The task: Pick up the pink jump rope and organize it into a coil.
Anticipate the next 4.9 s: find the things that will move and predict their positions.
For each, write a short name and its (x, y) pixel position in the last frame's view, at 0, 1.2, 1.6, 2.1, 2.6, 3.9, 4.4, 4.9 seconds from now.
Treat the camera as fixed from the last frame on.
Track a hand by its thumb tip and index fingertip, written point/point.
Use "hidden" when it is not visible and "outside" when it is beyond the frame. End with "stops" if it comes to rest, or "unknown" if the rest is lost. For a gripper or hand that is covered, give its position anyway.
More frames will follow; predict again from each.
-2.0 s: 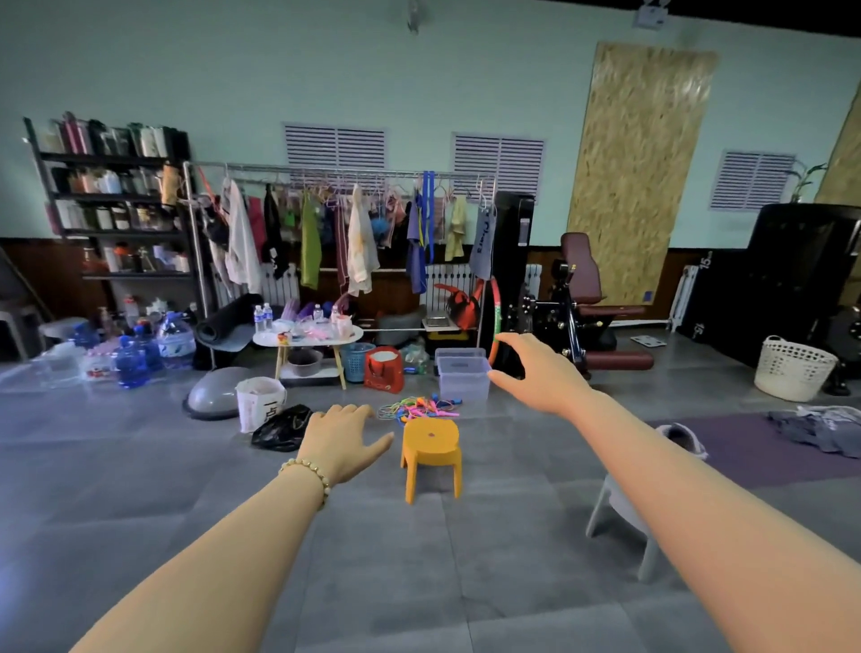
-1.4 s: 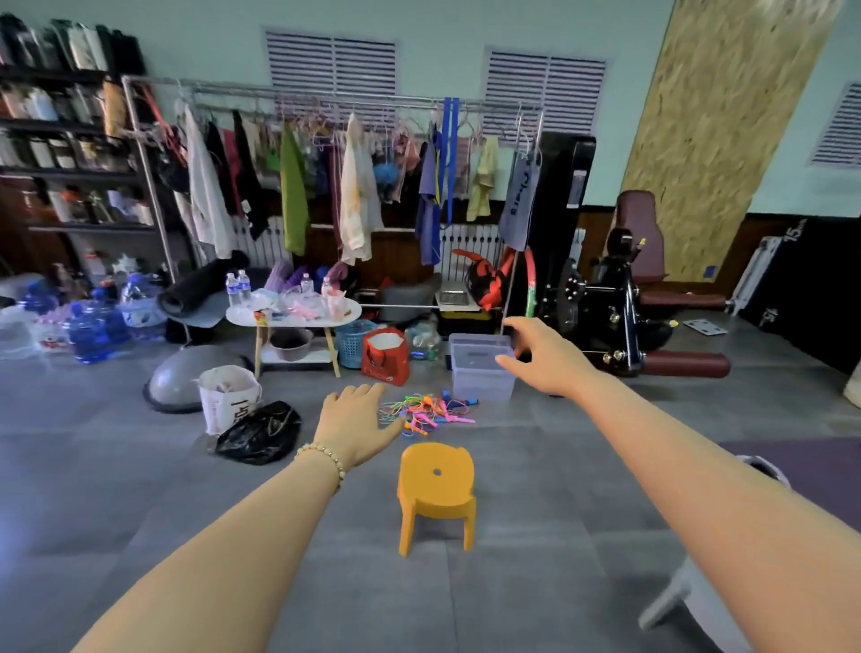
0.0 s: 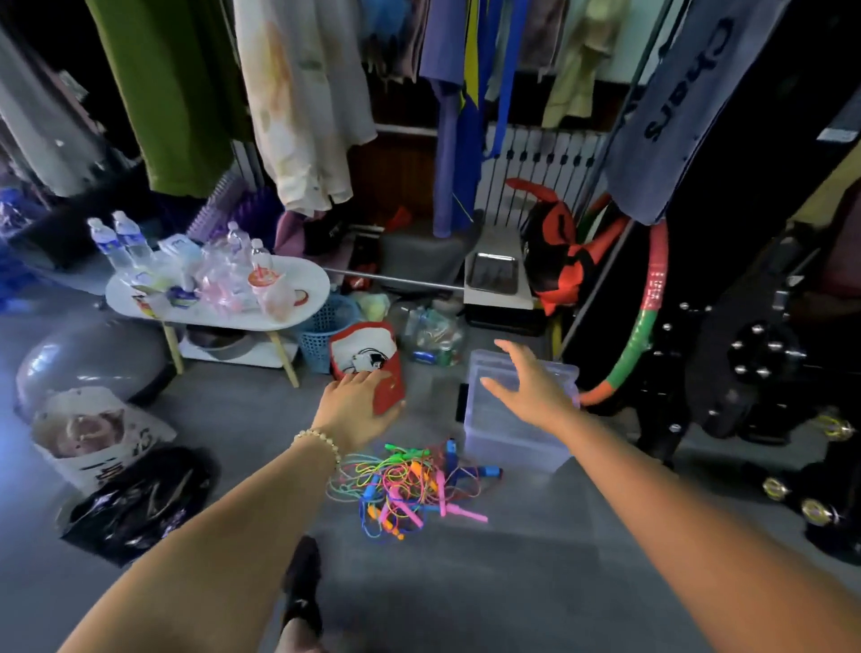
pink jump rope: (441, 493) (439, 499) (433, 476) (436, 418) (410, 389) (400, 409) (387, 397) (389, 413)
tangled bunch of multicolored jump ropes: (401, 487) (401, 487) (401, 487) (398, 478) (383, 498) (391, 495) (392, 485) (398, 476)
left hand: (404, 400)/(389, 370) (428, 454)/(428, 455) (427, 446)/(432, 459) (430, 424)/(427, 429) (400, 395)/(401, 404) (407, 427)/(410, 421) (396, 401)/(400, 403) (398, 430)/(396, 428)
right hand: (481, 376)/(495, 339) (434, 468)/(432, 476) (436, 450)/(433, 457) (441, 413)/(431, 415) (419, 408)/(421, 410) (422, 373)/(417, 370) (407, 425)/(405, 423) (407, 420)/(408, 424)

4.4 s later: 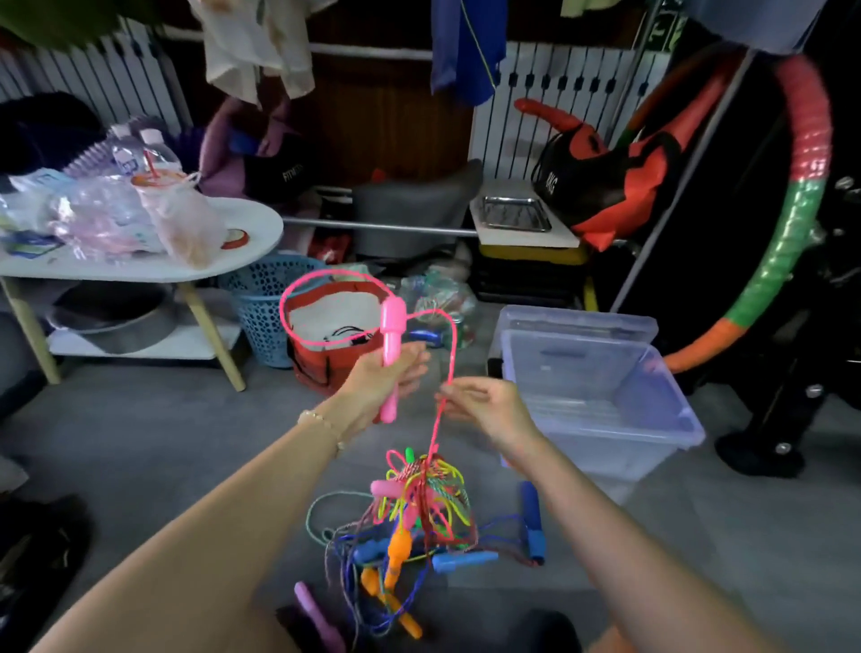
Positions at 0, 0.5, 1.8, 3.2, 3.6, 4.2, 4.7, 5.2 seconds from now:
pink jump rope: (393, 347) (395, 386) (357, 370) (405, 318) (424, 334) (373, 311) (367, 268) (354, 315)
tangled bunch of multicolored jump ropes: (417, 528) (423, 507) (414, 518) (401, 549) (400, 565) (398, 560) (401, 550) (407, 545)
left hand: (415, 349)/(423, 351) (418, 415)/(415, 409) (382, 356)/(385, 352) (452, 332)/(457, 318) (461, 358)/(473, 334) (404, 297)/(421, 298) (412, 264)/(413, 264) (385, 303)/(404, 309)
right hand: (443, 392)/(438, 391) (437, 390)/(438, 401) (414, 425)/(409, 417) (474, 287)/(429, 319) (474, 288)/(454, 291) (446, 330)/(442, 326) (426, 390)/(411, 378) (428, 339)/(432, 332)

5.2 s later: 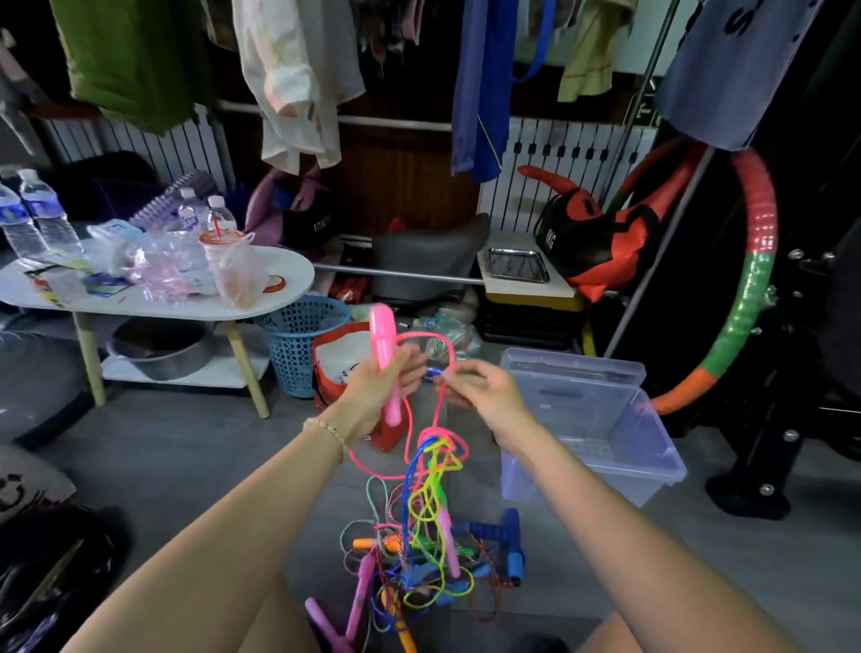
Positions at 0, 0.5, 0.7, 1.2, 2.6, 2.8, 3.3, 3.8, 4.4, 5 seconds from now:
pink jump rope: (386, 358) (422, 373) (401, 374) (398, 364) (403, 357) (427, 384) (413, 360) (399, 302) (404, 319) (418, 356)
tangled bunch of multicolored jump ropes: (421, 539) (428, 543) (426, 539) (427, 544) (431, 588) stops
left hand: (409, 350)/(423, 354) (444, 400)/(446, 400) (430, 380)/(431, 381) (426, 363)/(427, 365) (432, 348)/(435, 350) (450, 389)/(460, 388) (436, 352)/(448, 359) (428, 294)/(438, 298) (435, 309)/(446, 310) (444, 318)/(457, 318)
right hand: (441, 378)/(445, 373) (450, 367)/(445, 372) (459, 400)/(458, 411) (442, 399)/(442, 399) (439, 411)/(432, 414) (465, 341)/(454, 342) (469, 319)/(453, 320) (431, 399)/(420, 404) (433, 417)/(416, 425) (465, 354)/(427, 383)

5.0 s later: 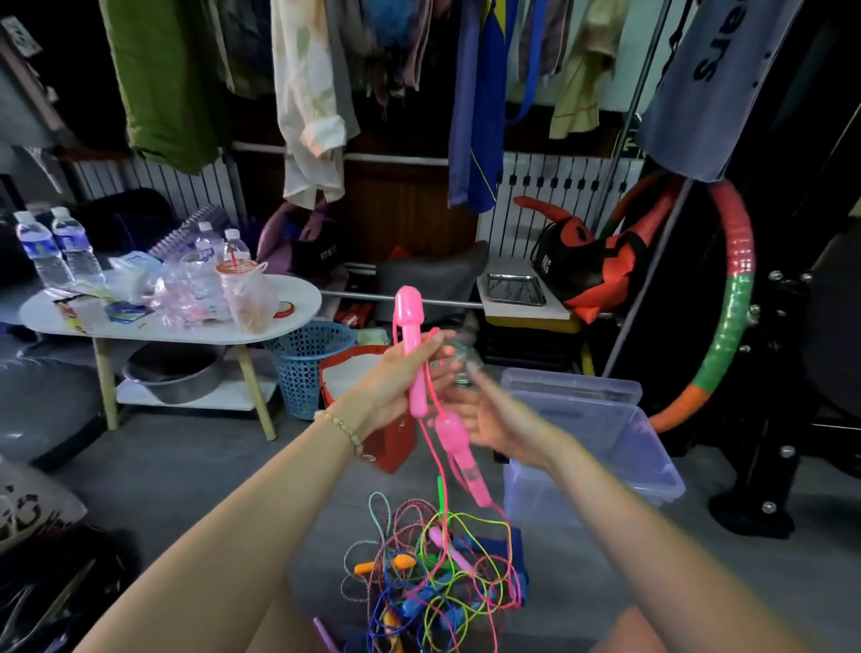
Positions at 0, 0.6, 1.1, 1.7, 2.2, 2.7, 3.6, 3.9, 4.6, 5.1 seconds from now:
pink jump rope: (420, 370) (452, 414) (456, 414) (466, 423) (471, 406) (471, 396) (460, 383) (426, 367) (482, 400) (497, 430)
left hand: (442, 335)/(453, 335) (461, 403)/(480, 418) (476, 417)/(487, 412) (491, 434)/(501, 429) (492, 442)/(483, 418) (485, 411)/(482, 423) (470, 400)/(466, 414) (436, 377)/(435, 391) (482, 417)/(448, 424) (499, 436)/(478, 454)
right hand: (462, 368)/(428, 395) (472, 372)/(465, 361) (471, 379)/(484, 364) (458, 373)/(462, 357) (463, 360)/(471, 345) (467, 360)/(478, 334) (476, 362)/(438, 378) (461, 440)/(465, 448) (450, 377)/(479, 376) (445, 346)/(472, 399)

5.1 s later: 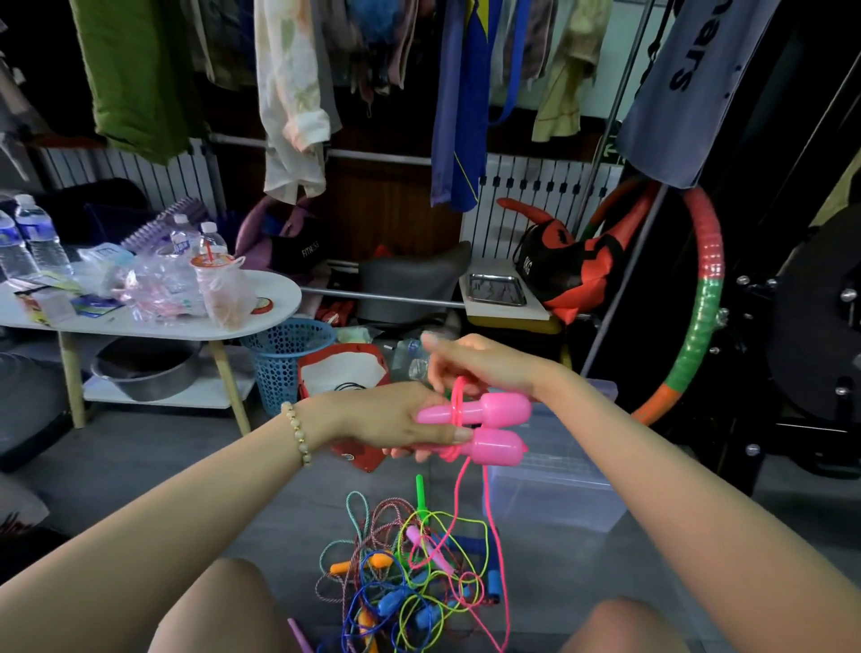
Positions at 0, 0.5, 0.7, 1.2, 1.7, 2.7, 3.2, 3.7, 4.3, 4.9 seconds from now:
pink jump rope: (468, 425) (441, 375) (419, 373) (425, 385) (439, 432) (438, 386) (408, 364) (425, 409) (442, 449) (431, 383)
left hand: (471, 431)/(449, 449) (441, 368)/(442, 413) (425, 362)/(425, 405) (430, 391)/(415, 390) (450, 434)/(420, 439) (446, 393)/(436, 371) (420, 373)/(403, 365) (432, 435)/(421, 395) (447, 429)/(460, 416) (420, 365)/(433, 379)
right hand: (417, 341)/(444, 394) (445, 349)/(420, 385) (430, 376)/(431, 394) (435, 385)/(452, 390) (406, 393)/(437, 393) (444, 376)/(455, 400) (429, 411)/(428, 421) (420, 400)/(436, 406) (449, 331)/(410, 409) (430, 382)/(418, 398)

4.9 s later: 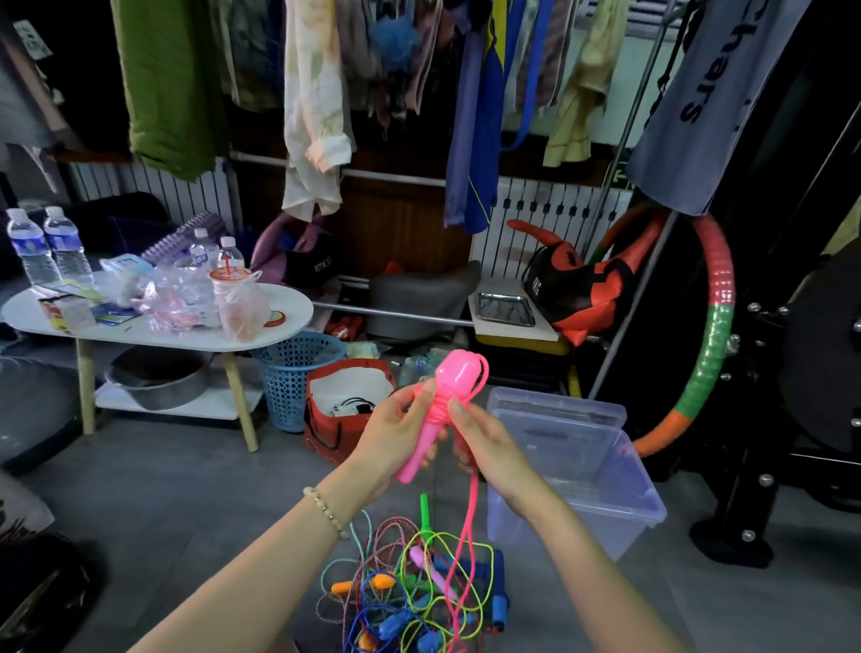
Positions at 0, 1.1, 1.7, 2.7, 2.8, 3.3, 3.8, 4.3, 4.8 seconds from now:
pink jump rope: (445, 401) (471, 468) (415, 383) (471, 455) (465, 444) (464, 419) (444, 441) (473, 486) (455, 431)
left hand: (435, 383)/(447, 398) (472, 444)/(479, 451) (416, 370)/(409, 370) (473, 430)/(465, 454) (458, 407)/(464, 434) (460, 401)/(460, 382) (457, 444)/(436, 420) (488, 473)/(462, 478) (443, 394)/(461, 447)
right hand: (445, 401)/(432, 417) (466, 378)/(465, 408) (448, 447)/(437, 443) (519, 347)/(453, 409) (530, 352)/(445, 403) (475, 406)/(472, 435) (464, 432)/(468, 436) (446, 427)/(456, 429) (466, 397)/(452, 395)

